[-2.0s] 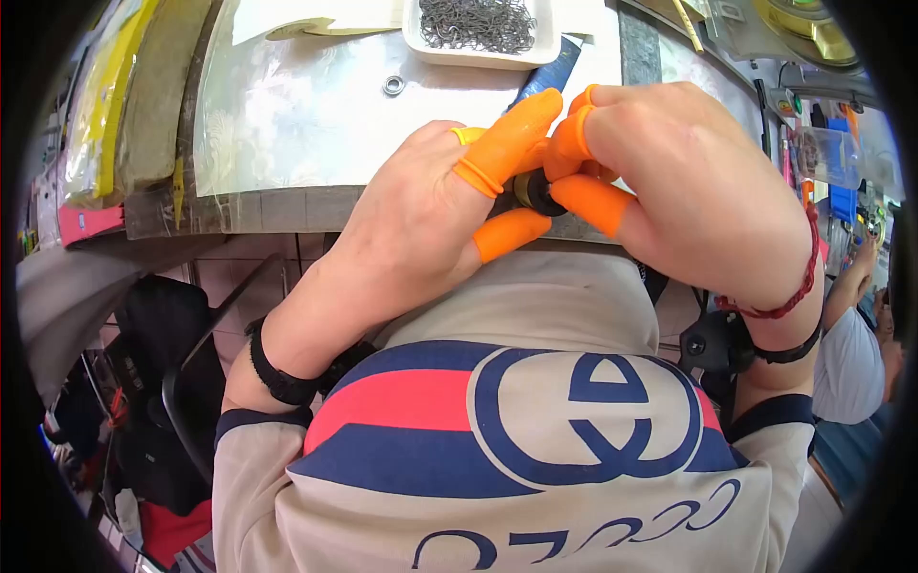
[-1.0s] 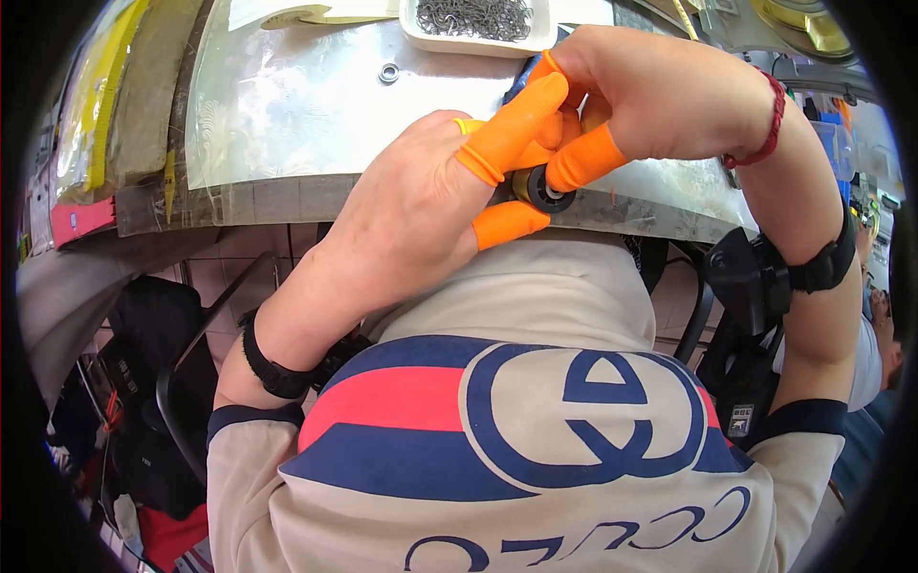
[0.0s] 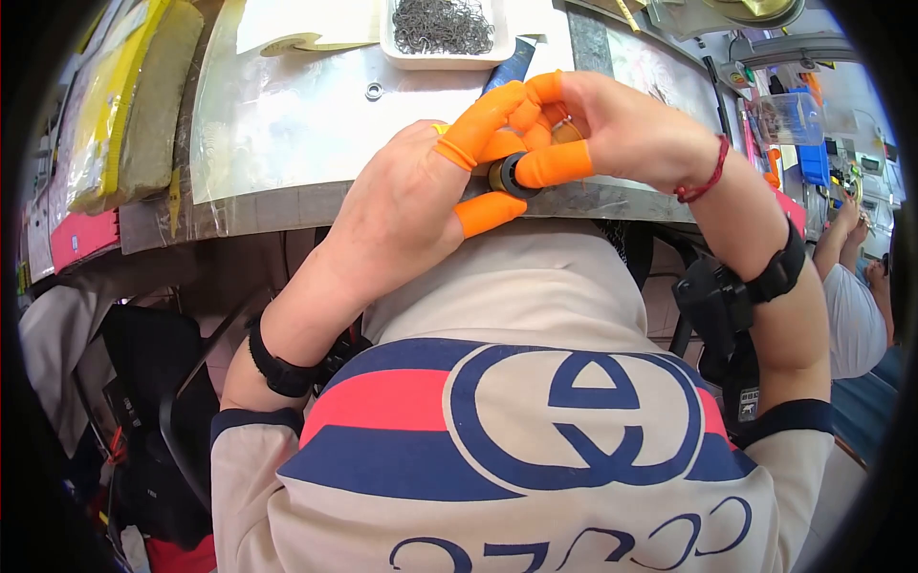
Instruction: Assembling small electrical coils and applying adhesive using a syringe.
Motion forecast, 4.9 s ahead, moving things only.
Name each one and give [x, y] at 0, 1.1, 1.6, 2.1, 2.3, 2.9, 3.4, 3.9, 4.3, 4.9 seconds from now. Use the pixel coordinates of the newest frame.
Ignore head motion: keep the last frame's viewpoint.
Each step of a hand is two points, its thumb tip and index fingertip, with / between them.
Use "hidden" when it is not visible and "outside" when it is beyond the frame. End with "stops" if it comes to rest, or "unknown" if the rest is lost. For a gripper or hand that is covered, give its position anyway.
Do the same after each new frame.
green wire spool with black flanges: [509, 175] [491, 172] [473, 174] [470, 161] [474, 155] hidden hidden [612, 122] [522, 149] [551, 160]
left hand: [492, 200]/[510, 96] [495, 205]/[512, 95] [461, 197]/[478, 160] [460, 190]/[476, 152] [450, 177]/[486, 144] [480, 169]/[483, 130] [444, 181]/[459, 139] [592, 161]/[625, 59] [510, 182]/[540, 114] [543, 194]/[571, 130]
right hand: [534, 183]/[516, 145] [511, 175]/[510, 128] [671, 131]/[664, 99] [830, 246]/[833, 253] [829, 271]/[841, 287] [836, 262]/[846, 263] [874, 139]/[872, 134] unknown

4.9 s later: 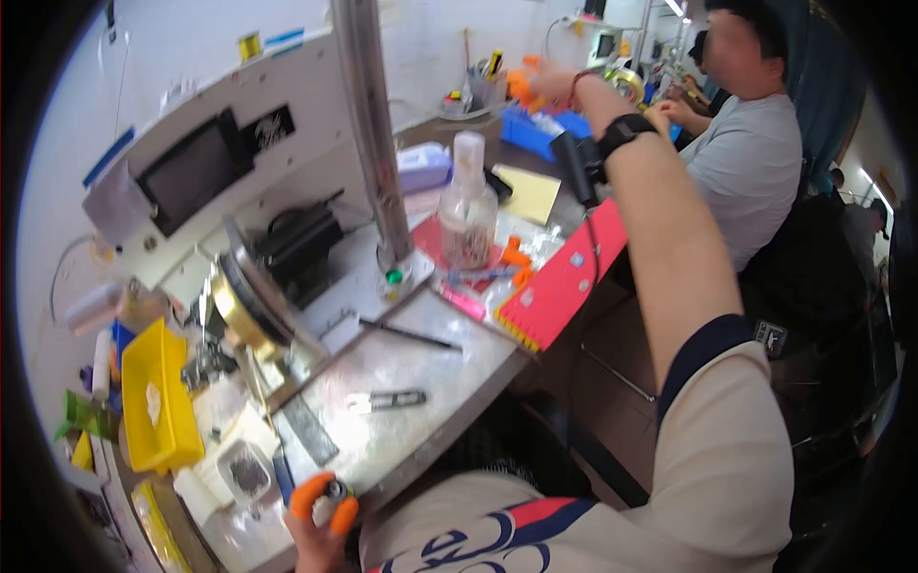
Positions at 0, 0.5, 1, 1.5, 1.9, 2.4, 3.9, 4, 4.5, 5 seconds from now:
green wire spool with black flanges: [333, 493] [473, 383] [456, 360] [342, 440] [338, 465] [354, 456] [355, 468] [349, 468] [322, 474] [328, 473]
yellow and black screwdriver: [493, 66] [493, 66] [493, 66] [520, 107] [546, 151] [581, 223] [449, 370] [445, 344] [472, 358] [457, 399]
left hand: [352, 505]/[323, 476] [495, 396]/[438, 297] [473, 384]/[416, 298] [358, 461]/[311, 405] [350, 480]/[321, 439] [367, 471]/[324, 432] [372, 478]/[322, 437] [366, 472]/[316, 435] [334, 494]/[287, 438] [339, 493]/[284, 436]
right hand: [518, 88]/[517, 67] [465, 310]/[434, 336] [532, 210]/[433, 209] [647, 99]/[641, 84] [618, 216]/[621, 189] [499, 285]/[478, 267] [294, 464]/[310, 465] [296, 465]/[312, 466] [347, 460]/[328, 435] [361, 496]/[324, 457]

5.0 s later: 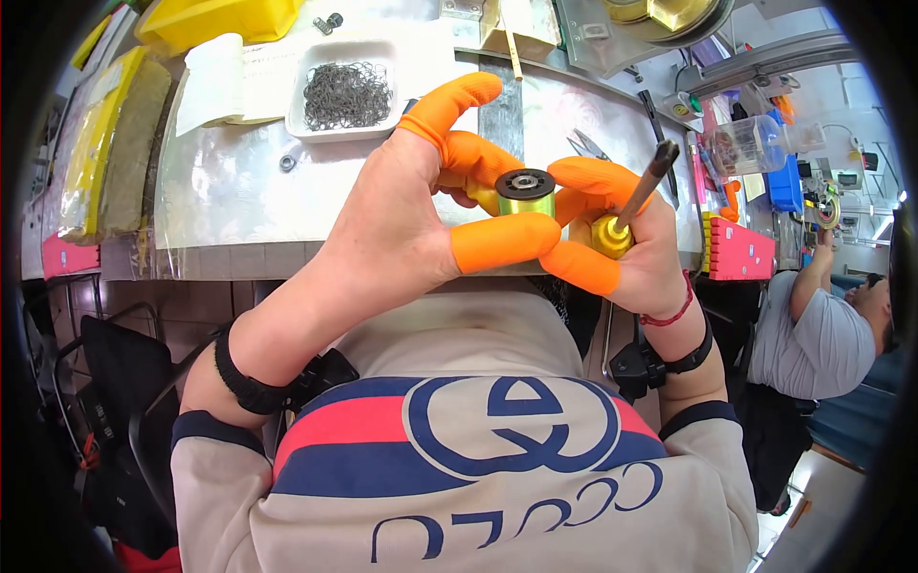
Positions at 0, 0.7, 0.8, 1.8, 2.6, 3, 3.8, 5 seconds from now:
green wire spool with black flanges: [525, 196] [493, 200] [492, 202] [496, 200] [486, 195] [513, 179] [509, 176] [503, 191]
yellow and black screwdriver: [612, 233] [640, 232] [618, 229] [612, 198] [674, 197] [619, 237] [685, 212] [678, 196]
left hand: [518, 237]/[489, 96] [482, 228]/[505, 128] [479, 225]/[496, 123] [490, 224]/[489, 126] [491, 229]/[474, 110] [532, 220]/[476, 56] [505, 219]/[477, 54] [513, 233]/[491, 75]
right hand: [544, 263]/[549, 173] [734, 242]/[720, 190] [685, 302]/[709, 257] [580, 193]/[577, 140] [674, 166]/[665, 188] [538, 268]/[538, 178] [638, 193]/[608, 150] [738, 165]/[684, 101]

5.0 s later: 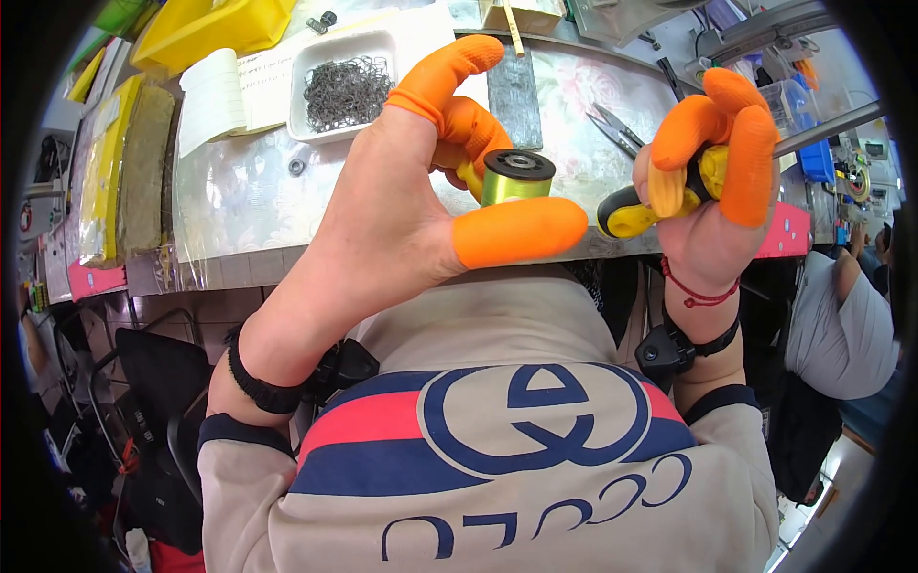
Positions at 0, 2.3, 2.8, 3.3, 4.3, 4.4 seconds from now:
green wire spool with black flanges: [516, 179] [527, 205] [523, 203] [492, 197] [287, 238] [287, 238]
yellow and black screwdriver: [706, 175] [747, 231] [633, 203] [674, 162] [596, 109] [596, 109]
left hand: [530, 223]/[491, 56] [520, 238]/[537, 124] [522, 230]/[533, 112] [487, 229]/[503, 134] [322, 255]/[269, 210] [320, 256]/[267, 211]
right hand: [769, 138]/[704, 67] [824, 243]/[795, 220] [589, 211]/[606, 168] [616, 162]/[625, 134] [336, 171]/[314, 165] [335, 173]/[314, 167]

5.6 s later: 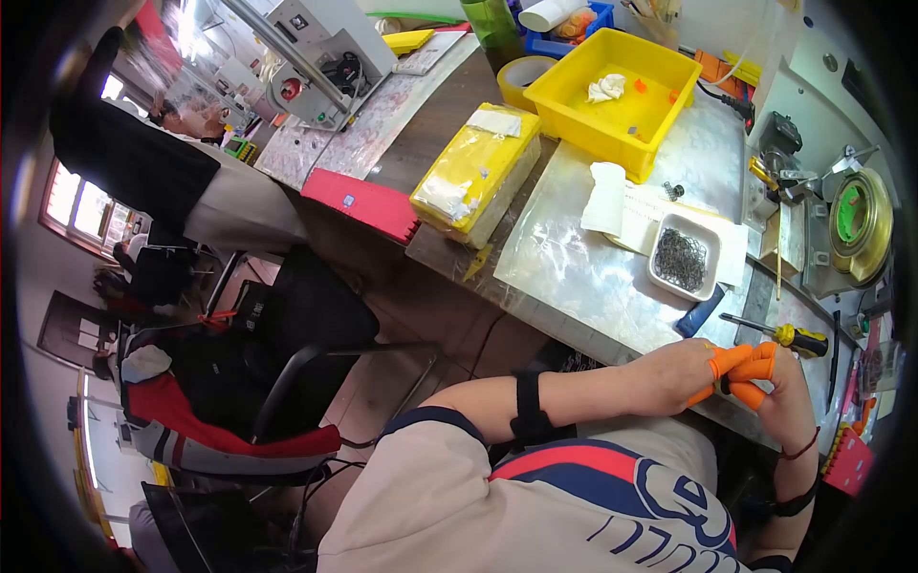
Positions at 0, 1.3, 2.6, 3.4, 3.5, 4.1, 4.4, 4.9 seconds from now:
yellow and black screwdriver: [785, 335] [785, 335] [785, 335] [785, 335] [785, 335] [782, 334] [795, 331] [808, 403]
left hand: [705, 389]/[750, 346] [697, 386]/[734, 345] [705, 385]/[736, 350] [708, 387]/[728, 363] [706, 386]/[736, 352] [701, 395]/[738, 336] [706, 394]/[743, 332] [705, 392]/[744, 325]
right hand: [736, 391]/[738, 380] [722, 377]/[718, 369] [727, 377]/[730, 365] [731, 380]/[734, 357] [729, 378]/[733, 348] [797, 345]/[802, 319] [797, 353]/[802, 319] [853, 394]/[835, 386]

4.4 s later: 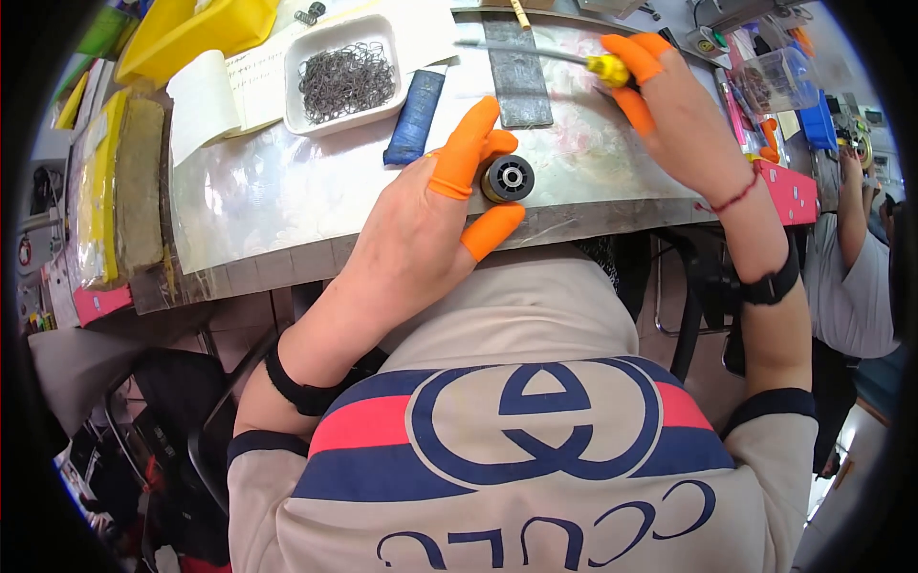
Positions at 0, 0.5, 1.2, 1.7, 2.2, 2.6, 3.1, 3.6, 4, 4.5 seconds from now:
green wire spool with black flanges: [506, 179] [508, 181] [513, 181] [514, 187] [508, 190] [515, 195] [500, 173] [427, 113] [451, 94] [473, 117]
yellow and black screwdriver: [608, 69] [705, 163] [596, 171] [617, 173] [699, 184] [612, 165] [690, 132] [740, 168] [751, 146] [738, 127]
small metal bearing: [511, 176] [514, 178] [520, 177] [518, 183] [517, 189] [525, 192] [501, 168] hidden hidden hidden
left hand: [509, 212]/[499, 103] [508, 211]/[494, 93] [504, 218]/[493, 93] [510, 219]/[499, 97] [510, 214]/[493, 86] [515, 225]/[495, 96] [504, 208]/[467, 74] [398, 132]/[413, 52] [458, 172]/[449, 39] [477, 184]/[475, 64]
right hand: [627, 93]/[608, 48] [814, 131]/[757, 118] [598, 167]/[622, 172] [585, 146]/[603, 161] [686, 204]/[725, 196] [572, 200]/[624, 180] [669, 107]/[651, 89] [722, 177]/[735, 138] [745, 154]/[751, 131] [734, 130]/[735, 107]

